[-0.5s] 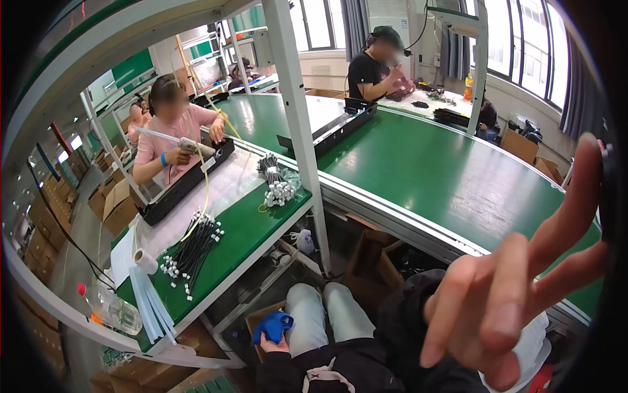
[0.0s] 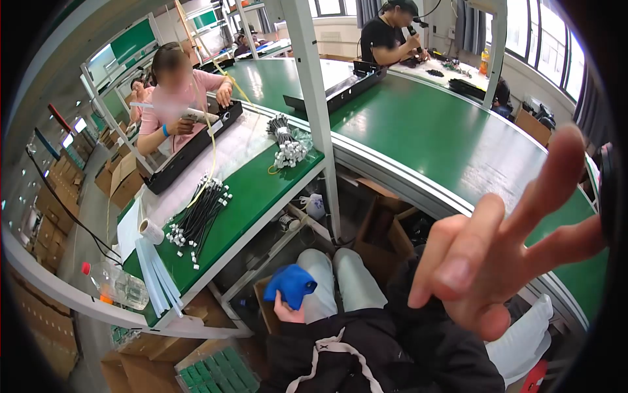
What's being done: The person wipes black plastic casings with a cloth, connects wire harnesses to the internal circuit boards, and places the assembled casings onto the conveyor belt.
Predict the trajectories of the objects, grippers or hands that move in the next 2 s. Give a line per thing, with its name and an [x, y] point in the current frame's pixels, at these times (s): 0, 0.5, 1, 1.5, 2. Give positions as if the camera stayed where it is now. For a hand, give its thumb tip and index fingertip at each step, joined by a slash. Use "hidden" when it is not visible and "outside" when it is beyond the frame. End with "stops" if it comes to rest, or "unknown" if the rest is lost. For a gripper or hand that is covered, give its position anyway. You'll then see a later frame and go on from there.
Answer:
blue cloth: [290, 285] [332, 262] [337, 271] stops
left hand: [277, 291]/[284, 283] [323, 264]/[337, 261] [322, 271]/[332, 267] stops

